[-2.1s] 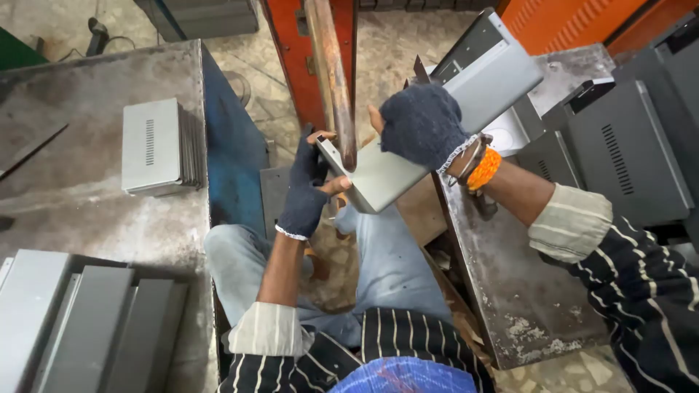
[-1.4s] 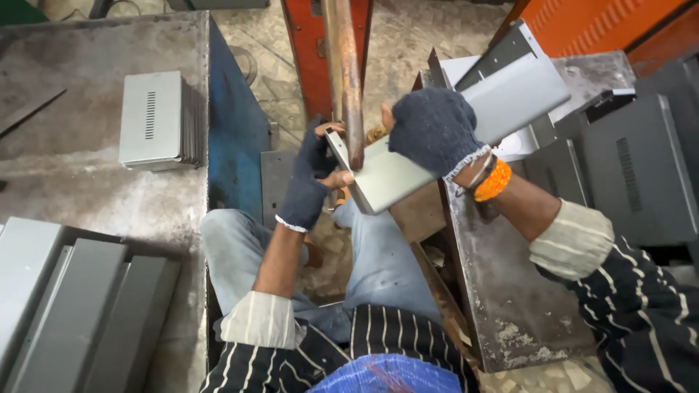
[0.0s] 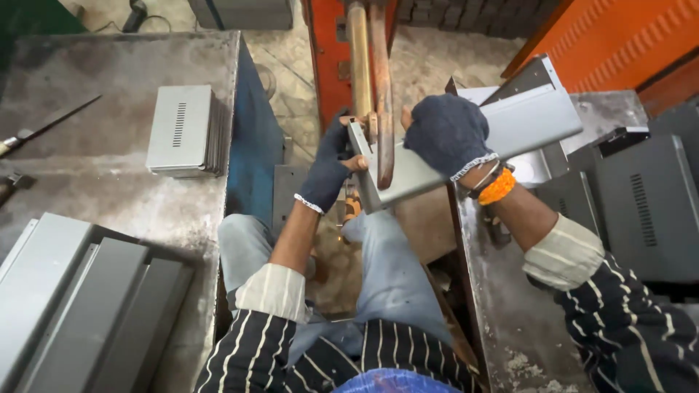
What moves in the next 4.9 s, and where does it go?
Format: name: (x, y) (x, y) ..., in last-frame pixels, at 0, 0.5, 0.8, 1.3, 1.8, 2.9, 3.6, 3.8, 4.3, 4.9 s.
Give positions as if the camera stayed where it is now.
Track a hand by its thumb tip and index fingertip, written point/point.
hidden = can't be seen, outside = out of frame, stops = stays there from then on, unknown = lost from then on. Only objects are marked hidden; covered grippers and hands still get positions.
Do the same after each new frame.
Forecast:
gray metal enclosure with vented end: (467, 136) (460, 145) (471, 161) (375, 222) (387, 239) (409, 230) (406, 225) (407, 222) (404, 222) (367, 252)
wooden-handled ball-peen hammer: (491, 218) (491, 218) (491, 218) (491, 218) (491, 218) (540, 295) (427, 363) outside (405, 347) (501, 242)
left hand: (371, 163)/(362, 126) (311, 140)/(362, 137) (318, 152)/(367, 141) (306, 232)/(305, 213) (308, 201)/(310, 223) (329, 216)/(339, 218) (329, 215)/(336, 223) (329, 215)/(337, 225) (328, 217)/(338, 228) (346, 215)/(334, 243)
right hand: (403, 114)/(421, 133) (401, 128)/(420, 144) (407, 146)/(431, 161) (424, 206)/(425, 184) (427, 191)/(440, 175) (529, 269)/(527, 245) (403, 361)/(410, 327) outside/(419, 381) (394, 347)/(407, 316) (485, 232)/(489, 223)

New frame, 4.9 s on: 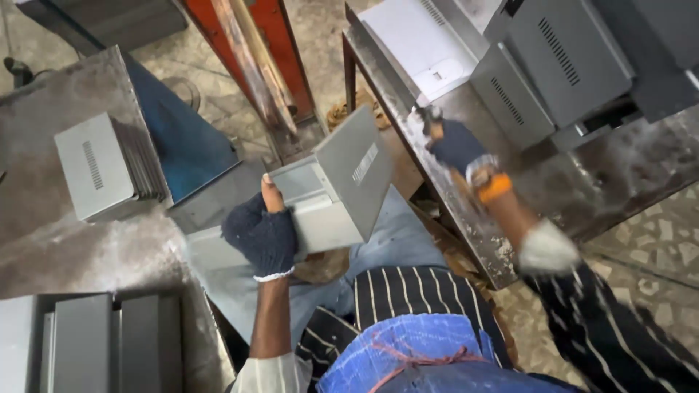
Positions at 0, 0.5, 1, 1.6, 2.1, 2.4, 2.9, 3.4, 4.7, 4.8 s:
gray metal enclosure with vented end: (306, 202) (213, 170) (167, 128) (169, 129) (172, 134) (173, 134) (172, 112) (179, 112) (558, 185) outside
wooden-handled ball-peen hammer: (446, 147) (418, 81) stops
left hand: (267, 174)/(273, 206) (265, 126)/(256, 150) (232, 87)/(220, 108) (233, 87)/(220, 107) (233, 93)/(221, 110) (234, 94)/(223, 113) (233, 78)/(223, 83) (235, 78)/(227, 82) (639, 259)/(591, 214) outside
right hand: (427, 143)/(429, 135) (367, 113)/(374, 86) (304, 145)/(306, 77) (299, 143)/(298, 89) (300, 145)/(297, 90) (302, 147)/(301, 101) (297, 92)/(288, 63) (304, 85)/(297, 61) (488, 31)/(487, 73) (488, 22)/(490, 54)

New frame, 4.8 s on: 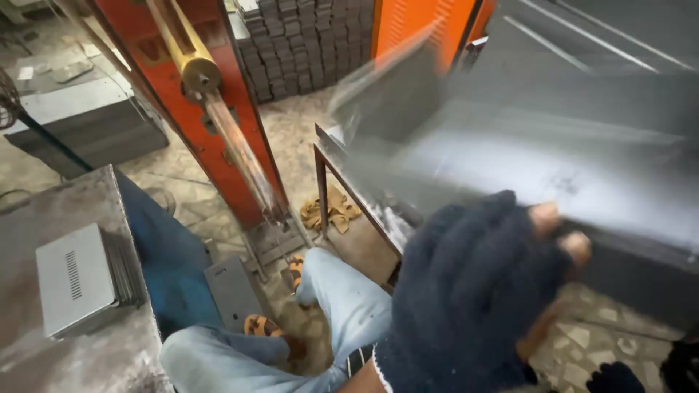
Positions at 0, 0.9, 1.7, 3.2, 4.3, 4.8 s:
flat metal file with black handle: (368, 183) (368, 183) (366, 170) (301, 268) (298, 255) (298, 227)
left hand: (567, 293)/(545, 232) (357, 231)/(354, 214) (234, 240)/(233, 235) (256, 211)/(261, 191) (255, 204)/(270, 190) (216, 175)/(233, 172)
right hand: (415, 131)/(423, 151) (386, 163)/(391, 148) (373, 197)/(377, 197) (329, 296)/(323, 312) (324, 285)/(318, 309) (335, 258)/(320, 219)

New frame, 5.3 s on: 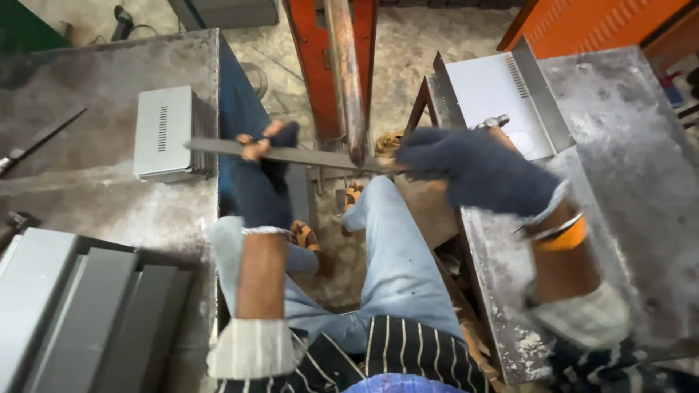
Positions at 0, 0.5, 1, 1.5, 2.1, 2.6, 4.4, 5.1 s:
flat metal file with black handle: (333, 162) (339, 218) (383, 161) (381, 186) (340, 162) (374, 186) (374, 129) (367, 164)
left hand: (262, 148)/(248, 140) (268, 225)/(257, 219) (326, 212)/(339, 216) (303, 187)/(307, 191) (249, 103)/(271, 105) (334, 104)/(351, 76) (311, 205)/(310, 200) (309, 84)/(316, 79)
right hand: (425, 183)/(386, 160) (420, 214)/(372, 201) (452, 83)/(428, 54) (487, 200)/(470, 178) (417, 235)/(421, 189) (442, 287)/(462, 254) (448, 55)/(432, 41) (421, 256)/(418, 208)

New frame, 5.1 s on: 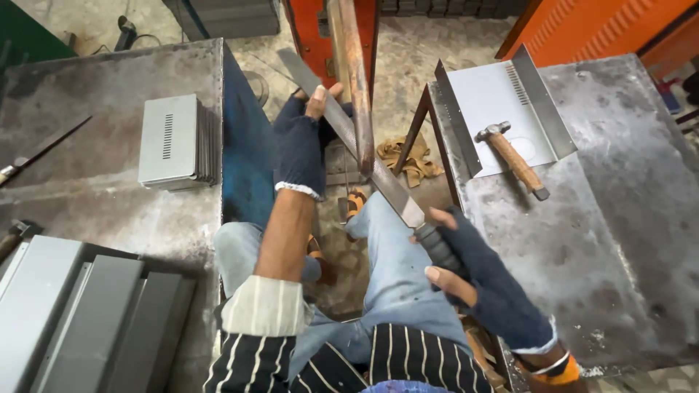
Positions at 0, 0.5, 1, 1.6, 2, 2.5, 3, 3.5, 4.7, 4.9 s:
flat metal file with black handle: (376, 171) (383, 210) (377, 218) (381, 223) (386, 227) (410, 198) (489, 151) (488, 208) stops
gray folded metal chassis with keyholes: (38, 309) (38, 309) (38, 309) (38, 309) (38, 309) (38, 309) (38, 309) (38, 309) outside outside
left hand: (319, 90)/(325, 85) (346, 108)/(365, 104) (347, 120)/(366, 118) (353, 134)/(371, 133) (354, 135)/(372, 130) (332, 106)/(347, 99) (382, 209)/(378, 202) (353, 211)/(347, 193) (112, 301)/(69, 263) (123, 272)/(110, 232)
right hand: (428, 265)/(425, 217) (397, 244)/(375, 253) (389, 259)/(372, 266) (393, 269)/(373, 276) (396, 270)/(377, 279) (418, 219)/(399, 229) (497, 182)/(501, 185) (418, 199)/(414, 195) (151, 296)/(48, 255) (187, 287)/(147, 208)

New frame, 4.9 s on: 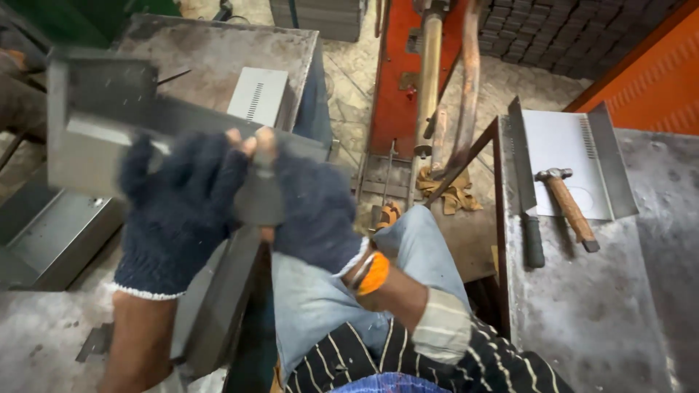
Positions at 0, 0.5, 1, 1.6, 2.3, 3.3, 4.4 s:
gray folded metal chassis with keyholes: (186, 153) (589, 108) (535, 170) (504, 161) hidden (521, 147) (503, 148)
small gray vented metal panel: (256, 99) (256, 99) (256, 99) (254, 106) (250, 64) (345, 253) (393, 204)
left hand: (225, 197)/(234, 157) (505, 219)/(495, 198) (471, 234)/(470, 226) (283, 112)/(246, 98) (229, 82)/(219, 87) (307, 166)/(330, 155) (365, 178)/(390, 194)
right hand: (268, 227)/(270, 146) (559, 224)/(550, 216) (485, 239)/(475, 225) (447, 267)/(456, 245) unknown

